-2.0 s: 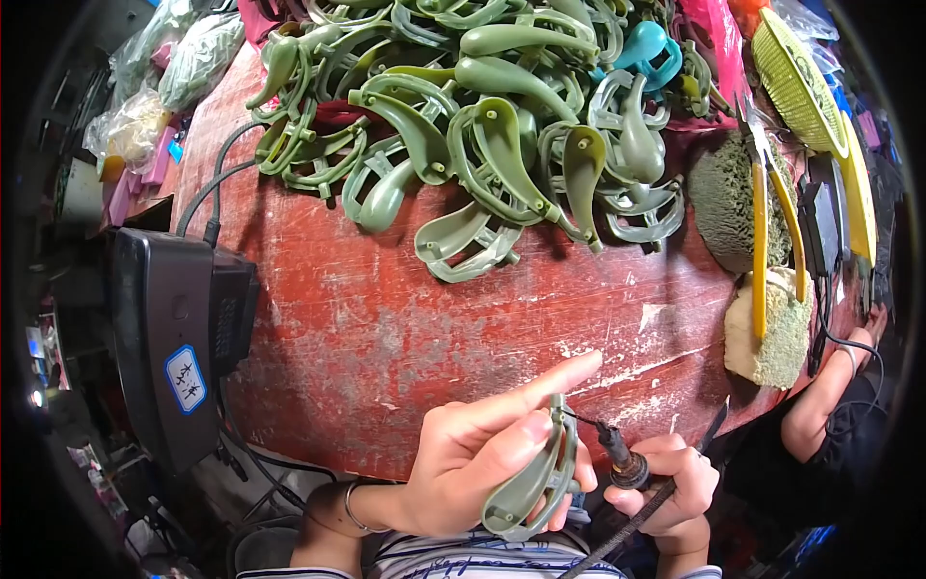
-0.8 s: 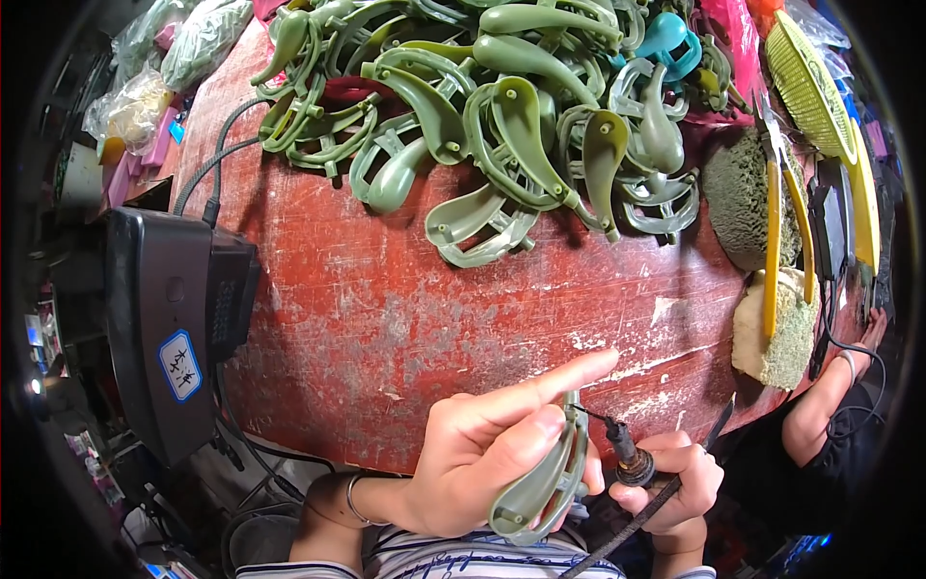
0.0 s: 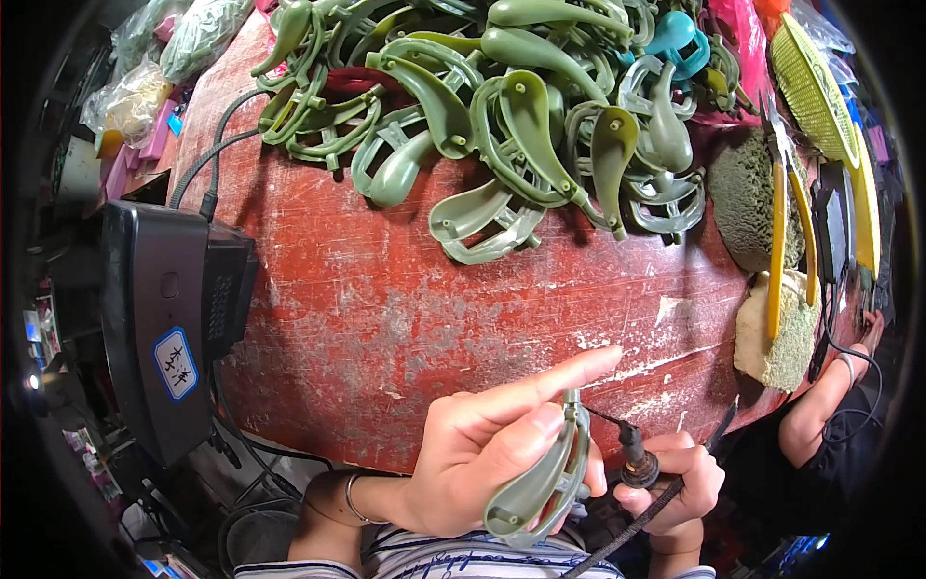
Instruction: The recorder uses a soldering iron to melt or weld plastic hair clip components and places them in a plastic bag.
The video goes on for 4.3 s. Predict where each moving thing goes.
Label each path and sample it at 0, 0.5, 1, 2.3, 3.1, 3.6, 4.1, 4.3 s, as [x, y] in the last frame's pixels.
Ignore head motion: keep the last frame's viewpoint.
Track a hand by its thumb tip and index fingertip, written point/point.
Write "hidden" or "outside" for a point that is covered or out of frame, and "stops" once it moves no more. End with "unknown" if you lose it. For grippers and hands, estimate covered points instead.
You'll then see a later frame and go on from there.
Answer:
soldering iron: [638, 463] [636, 464] [637, 466] [676, 446] [702, 340] [670, 407] [711, 409] [702, 409]
long dark trimming blade: [664, 498] [664, 498] [665, 498] [686, 491] [681, 432] [705, 458] [697, 486] [726, 475]
green plastic hair clip half: [541, 478] [544, 480] [542, 481] [556, 440] [478, 419] [491, 404] [531, 437] [536, 452]
green plastic hair clip half: [667, 204] [667, 204] [667, 204] [667, 204] [656, 275] [603, 423] [658, 419] [632, 477]
left hand: [552, 412]/[587, 359] [560, 417]/[590, 361] [558, 416]/[591, 362] [540, 421]/[569, 341] [569, 425]/[590, 406] [551, 369]/[583, 330] [616, 432]/[627, 405] [632, 462]/[631, 422]
right hand: [592, 502]/[651, 459] [595, 505]/[648, 461] [596, 504]/[653, 462] [633, 477]/[670, 443] [661, 351]/[702, 300] [633, 430]/[651, 353] [635, 431]/[654, 392] [649, 452]/[643, 438]

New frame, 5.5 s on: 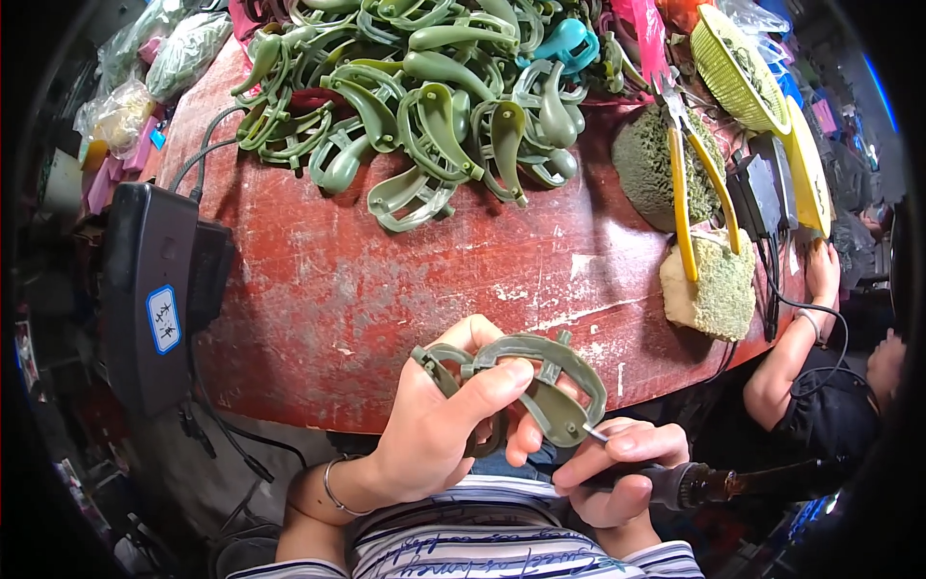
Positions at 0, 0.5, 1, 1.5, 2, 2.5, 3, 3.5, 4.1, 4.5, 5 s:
soldering iron: [694, 485] [695, 484] [701, 472] [705, 468] [687, 487] [681, 497] [681, 489] [695, 479] [680, 415] [669, 440] [758, 395]
long dark trimming blade: [615, 447] [615, 441] [629, 429] [651, 441] [615, 440] [610, 443] [607, 435] [617, 430] [679, 459] [675, 473] [723, 465]
green plastic hair clip half: [451, 376] [449, 375] [449, 369] [442, 374] [444, 375] [438, 374] [425, 389] [431, 381] [458, 404] [464, 392] [458, 386]
green plastic hair clip half: [547, 385] [544, 385] [545, 377] [540, 376] [539, 378] [529, 375] [519, 383] [525, 373] [547, 398] [545, 406] [553, 390]
left hand: [520, 362]/[506, 363] [515, 357]/[513, 368] [511, 353]/[520, 359] [512, 355]/[504, 358] [510, 357]/[514, 360] [501, 353]/[506, 357] [499, 366]/[483, 364] [510, 359]/[490, 361] [544, 390]/[518, 379] [547, 385]/[552, 374] [522, 368]/[534, 321]
right hand: [617, 493]/[617, 444] [612, 486]/[620, 446] [637, 480]/[634, 423] [644, 477]/[637, 419] [614, 486]/[619, 439] [619, 510]/[616, 443] [612, 494]/[608, 441] [640, 491]/[620, 431] [621, 432]/[620, 389] [622, 460]/[610, 415] [766, 401]/[721, 381]

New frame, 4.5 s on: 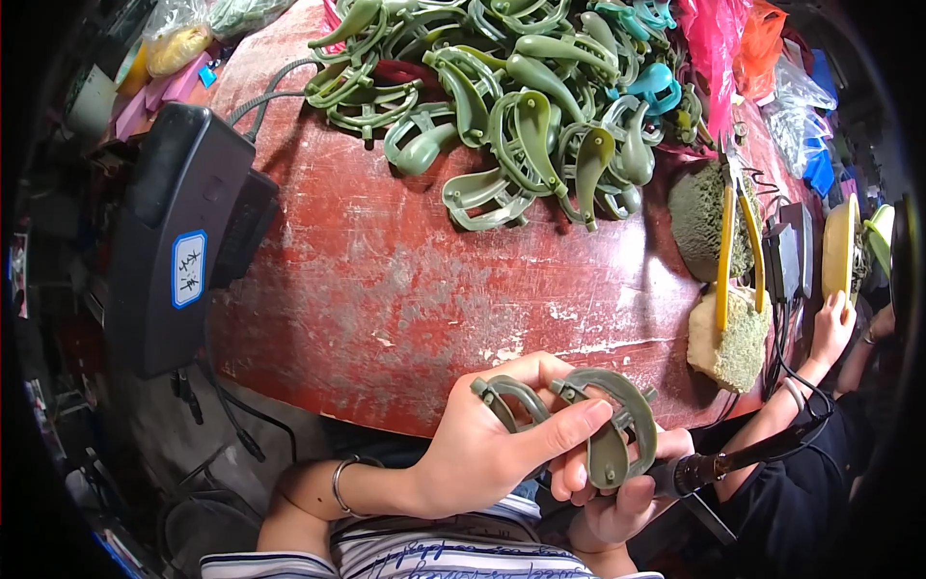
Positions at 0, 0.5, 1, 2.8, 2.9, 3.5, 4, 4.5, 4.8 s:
soldering iron: [690, 472] [760, 445] [715, 449] [622, 447] stops
long dark trimming blade: [692, 502] [720, 505] [704, 492] [648, 477] stops
green plastic hair clip half: [611, 426] [580, 417] [593, 429] [583, 416] stops
left hand: [598, 407]/[598, 397] [572, 387]/[583, 344] [574, 407]/[596, 350] [559, 419]/[575, 315] stops
right hand: [650, 486]/[636, 445] [769, 449]/[728, 428] [706, 448]/[692, 450] [587, 464]/[630, 445] [587, 464]/[630, 445] [587, 468]/[633, 448] [588, 464]/[632, 449] stops

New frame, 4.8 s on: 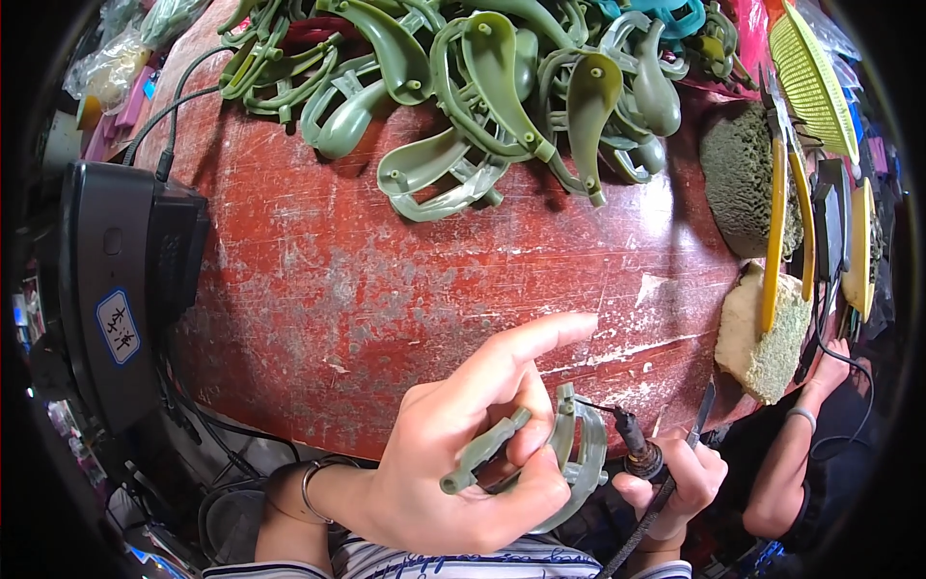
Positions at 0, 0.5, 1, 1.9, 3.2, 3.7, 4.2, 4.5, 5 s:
soldering iron: [644, 459] [679, 455] [687, 473] [726, 474] [718, 544] [748, 529] [746, 534] [724, 554] [745, 548]
long dark trimming blade: [664, 494] [677, 498] [669, 516] [720, 493] [734, 525] [724, 502] [741, 506] [738, 526] [739, 519]
green plastic hair clip half: [486, 450] [516, 482] [501, 541] [527, 525] [549, 526] [544, 524] [523, 525] [542, 534] [535, 529]
green plastic hair clip half: [579, 455] [603, 438] [614, 468] [613, 441] [605, 421] [607, 423] [625, 455] [617, 446] [624, 452]
left hand: [543, 456]/[573, 322] [574, 453]/[603, 343] [570, 479]/[633, 419] [565, 465]/[618, 433] [570, 463]/[625, 438] [568, 452]/[625, 437] [564, 451]/[627, 449] [569, 464]/[621, 448] [569, 456]/[627, 452]
right hand: [598, 487]/[653, 459] [645, 481]/[635, 437] [601, 471]/[632, 437] [679, 477]/[670, 436] [668, 482]/[686, 469] [707, 490]/[700, 461] [709, 485]/[701, 466] [687, 500]/[676, 487] [716, 524]/[699, 482]

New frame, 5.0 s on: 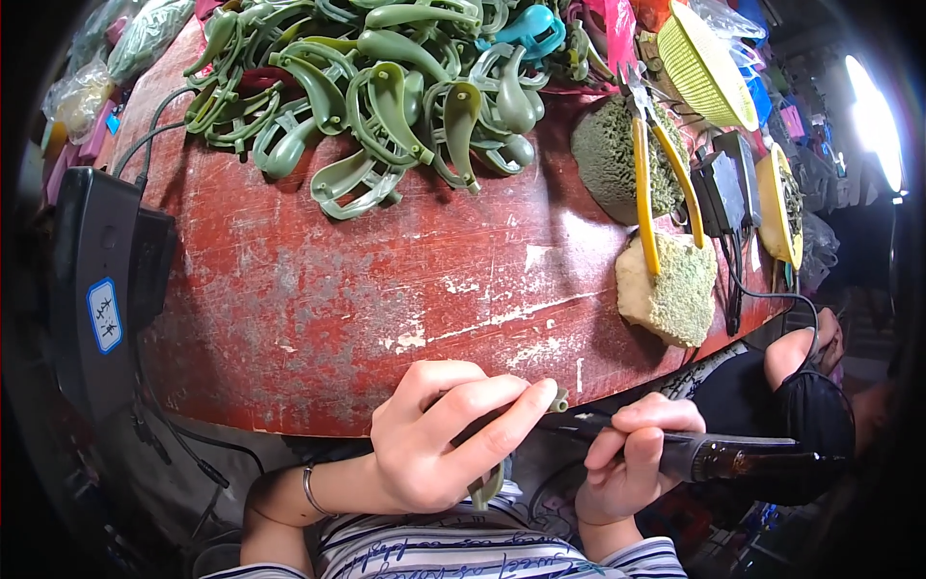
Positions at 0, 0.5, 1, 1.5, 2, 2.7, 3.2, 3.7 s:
soldering iron: [703, 462] [710, 473] [710, 462] [714, 472] [709, 476] [707, 486] [715, 411] [664, 203]
long dark trimming blade: [683, 436] [688, 449] [684, 439] [692, 446] [689, 444] [689, 454] [696, 390] [681, 163]
green plastic hair clip half: [485, 483] [474, 488] [456, 453] [462, 470] [470, 488] [479, 503] [423, 398] [346, 332]
green plastic hair clip half: [547, 398] [560, 426] [551, 465] [544, 483] [550, 460] [557, 449] [496, 403] [379, 384]
left hand: [501, 415]/[546, 393] [522, 425]/[559, 402] [541, 452]/[567, 400] [539, 457]/[578, 409] [541, 441]/[563, 420] [540, 433]/[561, 419] [478, 372]/[507, 314] [394, 339]/[415, 260]
right hand: [656, 441]/[629, 413] [647, 446]/[616, 421] [655, 446]/[613, 426] [646, 451]/[613, 431] [648, 454]/[620, 429] [670, 459]/[636, 437] [649, 372]/[627, 364] [612, 206]/[590, 192]

